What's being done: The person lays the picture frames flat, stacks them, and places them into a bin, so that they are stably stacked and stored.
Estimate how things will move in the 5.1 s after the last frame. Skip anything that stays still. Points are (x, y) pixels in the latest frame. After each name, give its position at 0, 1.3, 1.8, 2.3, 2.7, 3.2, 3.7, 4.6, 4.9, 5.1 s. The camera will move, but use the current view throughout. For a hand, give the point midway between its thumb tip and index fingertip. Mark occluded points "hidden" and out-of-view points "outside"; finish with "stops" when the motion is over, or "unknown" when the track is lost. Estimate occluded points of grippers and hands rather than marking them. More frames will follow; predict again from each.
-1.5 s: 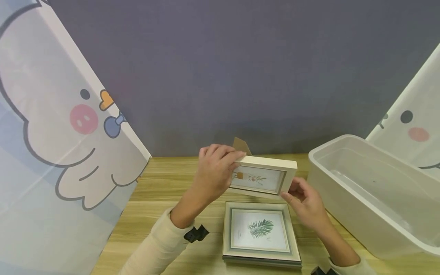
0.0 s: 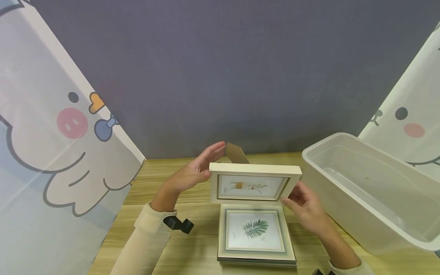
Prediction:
cream picture frame with potted flower print: (254, 184) (251, 181) (251, 181) (248, 184) (244, 188) (243, 196) (246, 206) (254, 222) stops
left hand: (216, 158) (214, 156) (214, 158) (212, 161) (212, 164) (213, 174) (217, 187) (224, 200) stops
right hand: (285, 197) (285, 200) (283, 197) (280, 198) (279, 196) (275, 201) (277, 204) (285, 214) stops

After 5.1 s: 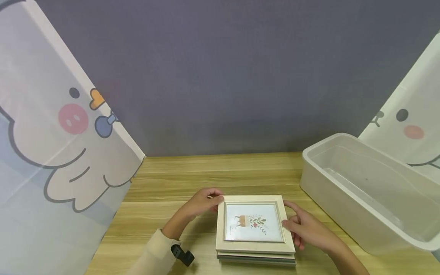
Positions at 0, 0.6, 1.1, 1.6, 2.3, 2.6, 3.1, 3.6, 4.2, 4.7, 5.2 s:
translucent white plastic bin: (369, 191) (369, 191) (369, 191) (369, 191) (369, 191) (369, 191) (369, 191) (370, 190) (369, 190) (354, 183) (339, 173)
right hand: (284, 214) (284, 214) (285, 214) (285, 214) (306, 191) (337, 172) (346, 173) (334, 179) (333, 179) (321, 181) (318, 181)

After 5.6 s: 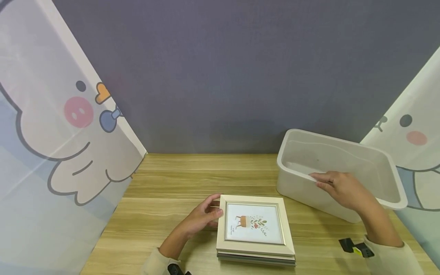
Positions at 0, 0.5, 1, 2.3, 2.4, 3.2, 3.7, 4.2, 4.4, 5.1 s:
translucent white plastic bin: (338, 174) (339, 174) (339, 175) (306, 167) (302, 166) (275, 163) (268, 164) stops
left hand: (221, 207) (221, 206) (221, 210) (221, 210) (221, 210) (222, 210) (221, 210) (221, 210) (221, 211) (219, 216)
right hand: (318, 183) (318, 183) (318, 183) (291, 180) (287, 180) (261, 181) (252, 179) (281, 192) (290, 204) (288, 221)

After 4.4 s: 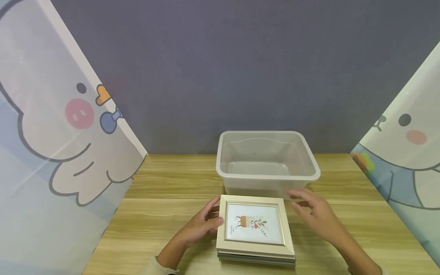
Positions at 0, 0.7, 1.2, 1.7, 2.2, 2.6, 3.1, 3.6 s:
cream picture frame with potted flower print: (254, 224) (254, 224) (253, 224) (251, 221) (250, 221) (249, 220) (250, 210) (251, 197)
gold-edged picture frame with palm leaf print: (256, 257) (255, 257) (255, 257) (253, 254) (253, 254) (253, 254) (254, 248) (255, 237)
left hand: (221, 210) (220, 216) (219, 215) (219, 212) (219, 212) (217, 210) (214, 199) (211, 183)
right hand: (290, 203) (288, 220) (287, 220) (286, 220) (285, 219) (284, 219) (289, 207) (295, 192)

